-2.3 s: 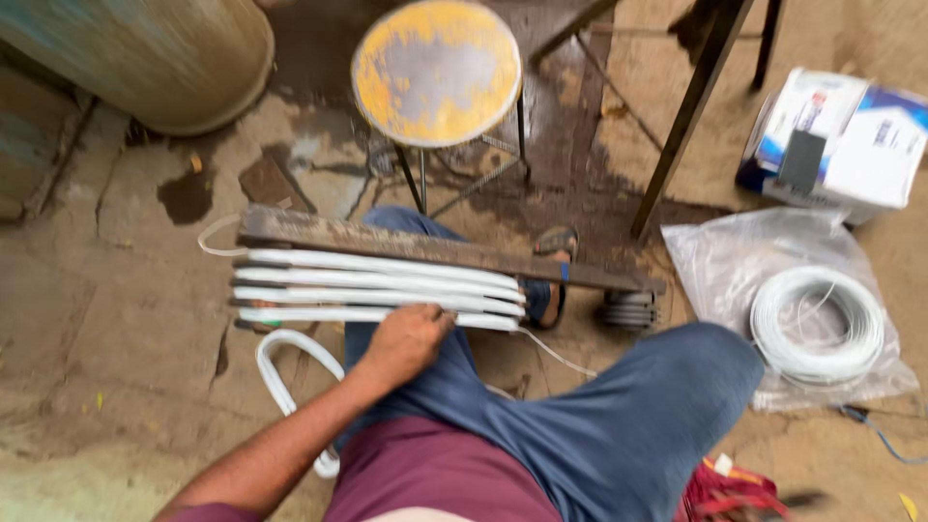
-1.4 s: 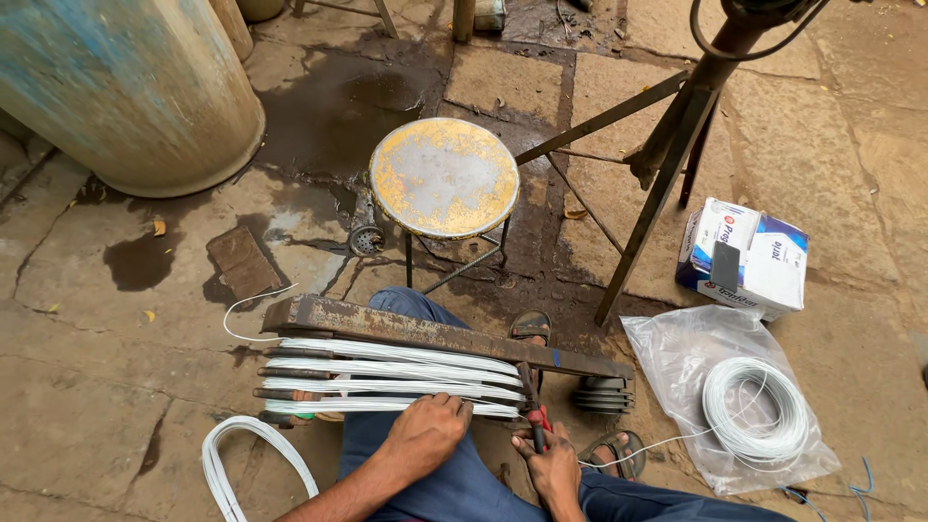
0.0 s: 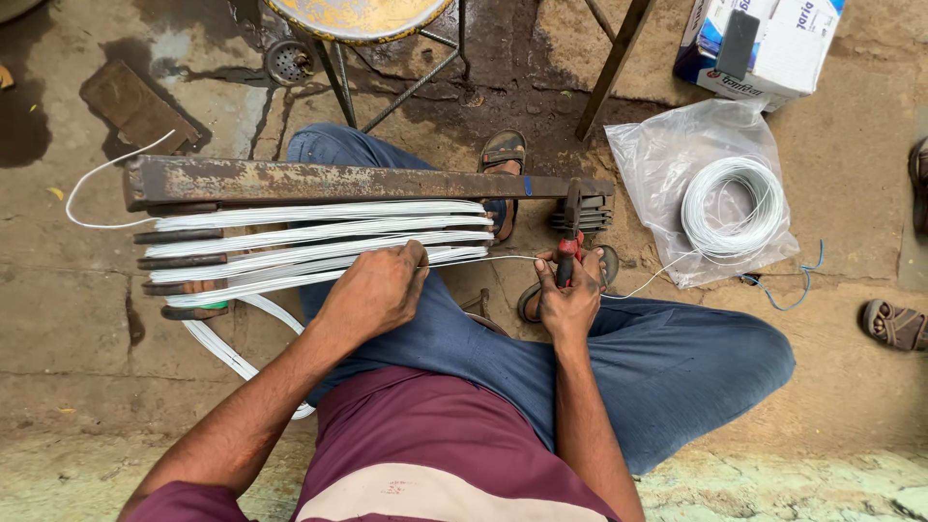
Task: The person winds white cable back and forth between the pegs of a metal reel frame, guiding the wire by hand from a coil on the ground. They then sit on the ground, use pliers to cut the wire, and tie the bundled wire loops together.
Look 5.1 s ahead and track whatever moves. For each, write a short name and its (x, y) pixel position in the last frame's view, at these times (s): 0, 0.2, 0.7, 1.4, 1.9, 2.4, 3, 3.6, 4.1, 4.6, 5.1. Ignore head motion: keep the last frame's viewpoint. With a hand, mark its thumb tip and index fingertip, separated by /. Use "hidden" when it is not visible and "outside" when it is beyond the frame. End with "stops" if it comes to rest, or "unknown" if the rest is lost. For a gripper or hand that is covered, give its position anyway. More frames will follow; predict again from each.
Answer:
red-handled pliers: (570, 239) (575, 240) (485, 318) (475, 300) (486, 287) (491, 301) (498, 321) (478, 289) stops
pair of short white wire pieces: hidden hidden hidden hidden hidden hidden hidden (416, 260) (416, 261) (427, 278) (424, 289)
left hand: (425, 270)/(413, 263) (425, 269)/(413, 263) (431, 262)/(426, 257) (438, 269)/(433, 257) (445, 261)/(479, 238) (442, 259)/(484, 245) (414, 263)/(466, 246) (396, 263)/(439, 252) (395, 267)/(437, 258) (436, 271)/(451, 239) (440, 284)/(469, 256)
right hand: (538, 261)/(548, 255) (543, 263)/(551, 255) (503, 385)/(466, 336) (481, 368)/(455, 334) (494, 343)/(473, 309) unknown

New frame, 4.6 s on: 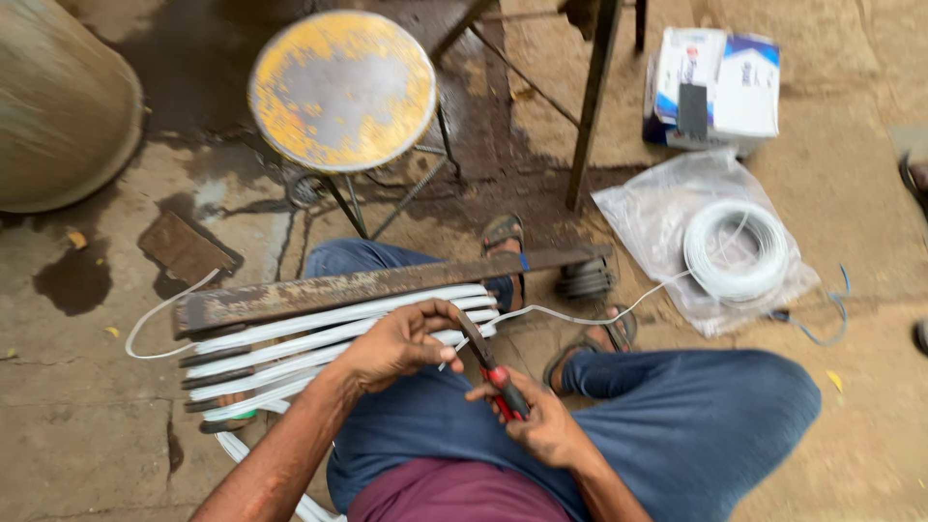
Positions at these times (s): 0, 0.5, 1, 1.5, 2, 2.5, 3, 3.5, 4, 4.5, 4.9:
red-handled pliers: (494, 371) (496, 372) (517, 385) (501, 360) (513, 376) (503, 388) (504, 399) (500, 401) (531, 411) (505, 369) (510, 366)
pair of short white wire pieces: (444, 362) (443, 373) (433, 355) (434, 374) (434, 366) (444, 383) (441, 403) (442, 406) (453, 374) (441, 380) (444, 381)
left hand: (451, 354)/(462, 321) (457, 367)/(482, 335) (447, 353)/(467, 311) (433, 376)/(458, 341) (444, 355)/(453, 319) (453, 374)/(476, 332) (450, 397)/(484, 358) (454, 400)/(486, 365) (450, 378)/(481, 336) (434, 386)/(464, 349) (437, 386)/(468, 350)
right hand: (516, 431)/(480, 389) (511, 414)/(489, 392) (543, 448)/(498, 408) (525, 430)/(484, 377) (534, 445)/(498, 413) (533, 453)/(494, 423) (536, 460)/(494, 432) (531, 456)/(502, 443) (569, 483)/(515, 438) (534, 440)/(486, 387) (532, 435)/(493, 389)

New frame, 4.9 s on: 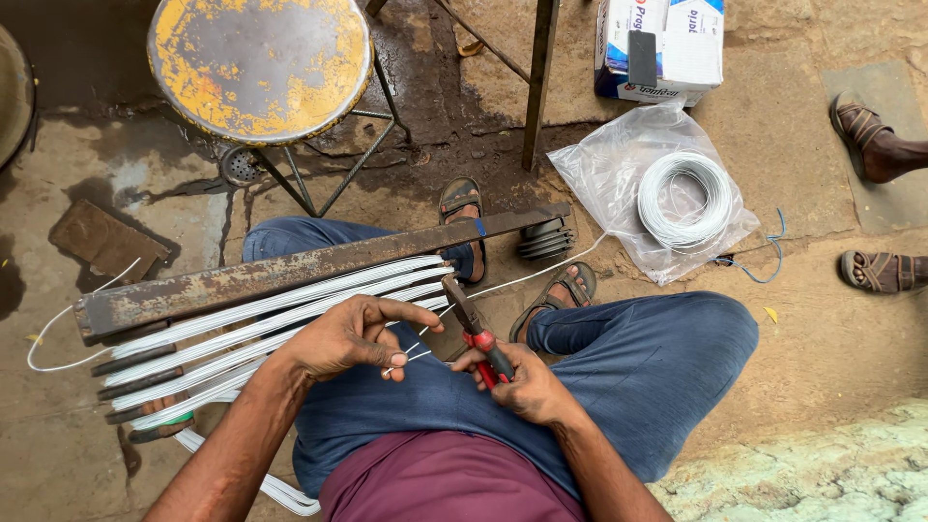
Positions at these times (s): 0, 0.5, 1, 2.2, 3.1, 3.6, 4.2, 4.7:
red-handled pliers: (476, 334) (471, 343) (463, 345) (483, 333) (761, 383) hidden hidden hidden
pair of short white wire pieces: (409, 355) (413, 338) (415, 358) (412, 357) (383, 349) (414, 328) (415, 332) (374, 429)
left hand: (401, 362)/(431, 322) (415, 338)/(436, 291) (412, 358)/(445, 318) (401, 371)/(442, 313) (368, 359)/(394, 309) (403, 345)/(430, 303) (418, 348)/(434, 299) (426, 316)/(436, 284)
right hand: (501, 398)/(460, 357) (498, 396)/(464, 369) (471, 363)/(458, 362) (513, 401)/(467, 358) (679, 393)/(698, 373) (613, 368)/(617, 366) (425, 337)/(423, 334) (398, 441)/(398, 431)

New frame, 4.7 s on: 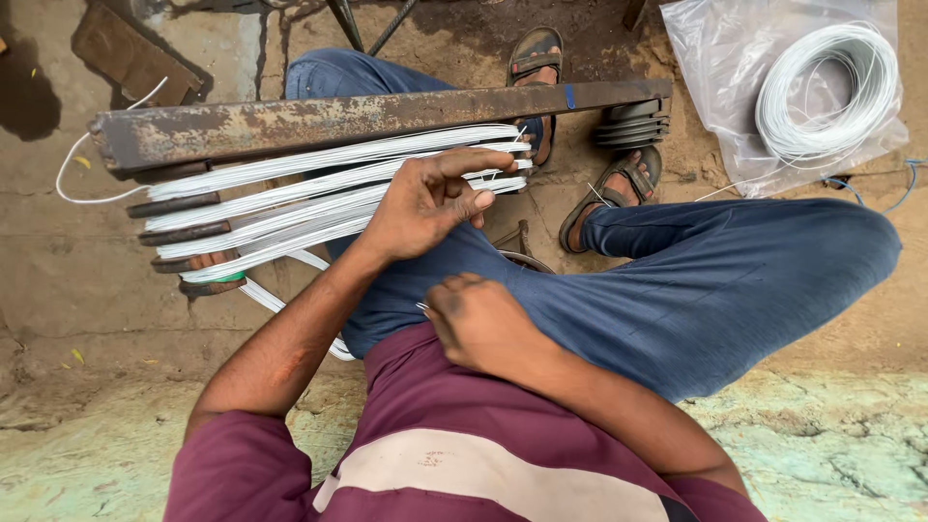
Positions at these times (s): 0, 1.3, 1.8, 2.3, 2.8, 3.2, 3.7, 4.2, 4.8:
short white wire piece: (490, 177) hidden (481, 195) (475, 193) (482, 188) (499, 184) (509, 197) (538, 197) (442, 231)
short white wire piece: hidden hidden hidden hidden (498, 233) (414, 304) stops
pair of short white wire pieces: (423, 307) (409, 282) stops
left hand: (490, 199)/(506, 162) (462, 180)/(489, 160) (482, 204)/(498, 189) (477, 203)/(491, 187) (487, 196)/(503, 182) (501, 191)/(519, 173) (487, 201)/(511, 197) (511, 236)/(517, 216) (543, 310)/(543, 294)
right hand: (441, 319)/(442, 310) (504, 373)/(507, 347) (482, 214)/(488, 215) (481, 219)/(488, 215) (511, 250)/(516, 235) (432, 305)/(432, 291) (521, 205)/(519, 187) (545, 202)/(544, 191) (458, 229)/(453, 224)

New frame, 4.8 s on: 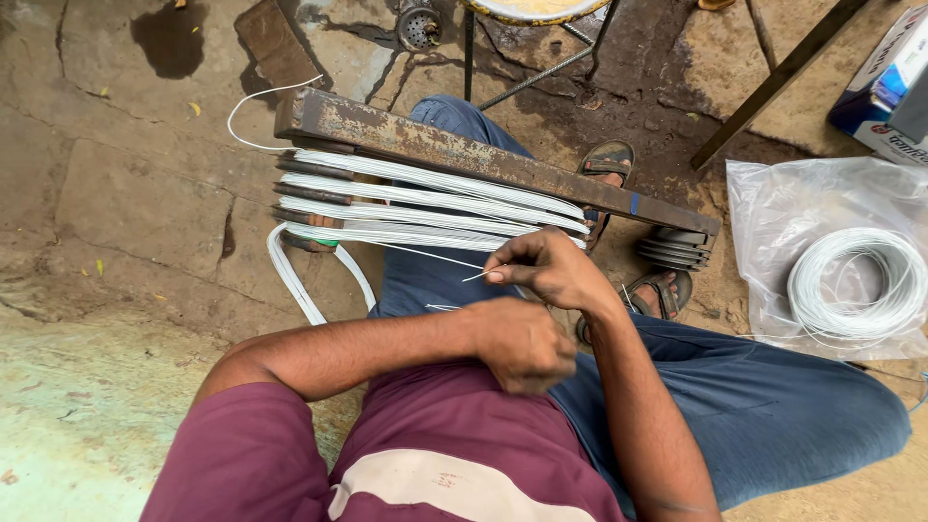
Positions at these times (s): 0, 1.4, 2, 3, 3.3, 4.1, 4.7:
short white wire piece: (478, 276) (462, 262) (466, 258) (466, 252) stops
left hand: (543, 382)/(548, 367) (456, 257)/(438, 257) (445, 256)/(456, 247) (461, 258)/(459, 247) (456, 256)/(453, 246) (457, 258)/(449, 249) (461, 254)/(458, 248)
right hand: (494, 280)/(490, 273) (458, 273)/(465, 267) (468, 273)/(472, 265) (478, 276)/(474, 266) (469, 245)/(475, 240) (471, 268)/(477, 260) (477, 256)/(481, 247)

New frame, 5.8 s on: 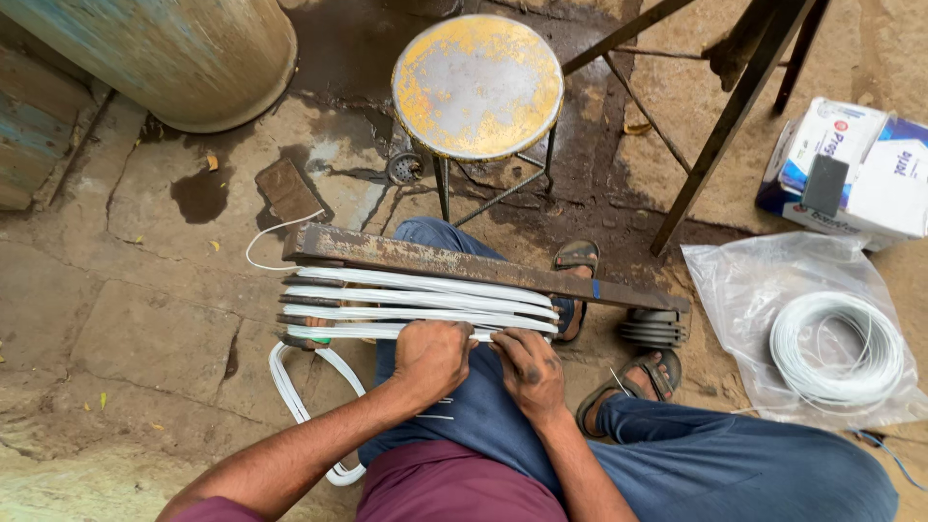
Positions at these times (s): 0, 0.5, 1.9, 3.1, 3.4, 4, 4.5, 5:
short white wire piece: (480, 336) (477, 343) (462, 346) hidden hidden hidden hidden hidden
short white wire piece: (435, 418) (435, 418) (440, 422) (464, 341) (471, 321) (463, 320) (464, 325) (465, 327)
left hand: (476, 345)/(462, 344) (452, 353)/(463, 341) (412, 364)/(435, 336) (444, 337)/(455, 323) (437, 344)/(452, 326) (448, 335)/(438, 334) (446, 334)/(446, 327) (442, 338)/(449, 328)
right hand: (494, 345)/(496, 333) (486, 354)/(494, 349) (462, 432)/(458, 423) (470, 353)/(473, 345) (468, 327)/(474, 322) (461, 322)/(466, 319) (467, 332)/(471, 324) (464, 329)/(469, 318)

